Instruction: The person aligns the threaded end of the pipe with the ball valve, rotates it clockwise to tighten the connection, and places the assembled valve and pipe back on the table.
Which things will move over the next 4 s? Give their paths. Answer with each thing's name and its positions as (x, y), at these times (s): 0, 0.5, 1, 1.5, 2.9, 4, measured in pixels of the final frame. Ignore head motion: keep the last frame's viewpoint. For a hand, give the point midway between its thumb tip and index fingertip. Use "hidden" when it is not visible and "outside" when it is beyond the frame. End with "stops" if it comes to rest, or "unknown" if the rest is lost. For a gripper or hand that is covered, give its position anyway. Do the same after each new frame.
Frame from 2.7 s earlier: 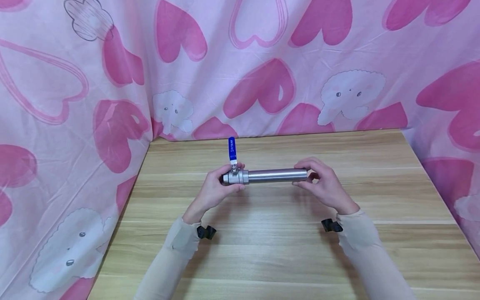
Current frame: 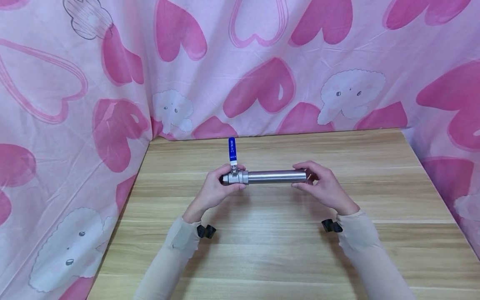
ball valve with blue handle: (235, 176) (235, 176) (236, 177) (238, 178) (246, 191) (251, 186)
steel pipe: (277, 177) (277, 176) (279, 177) (279, 179) (278, 193) (281, 188)
left hand: (245, 178) (245, 177) (246, 179) (247, 180) (251, 198) (256, 193)
right hand: (295, 177) (294, 179) (295, 179) (295, 180) (286, 197) (289, 189)

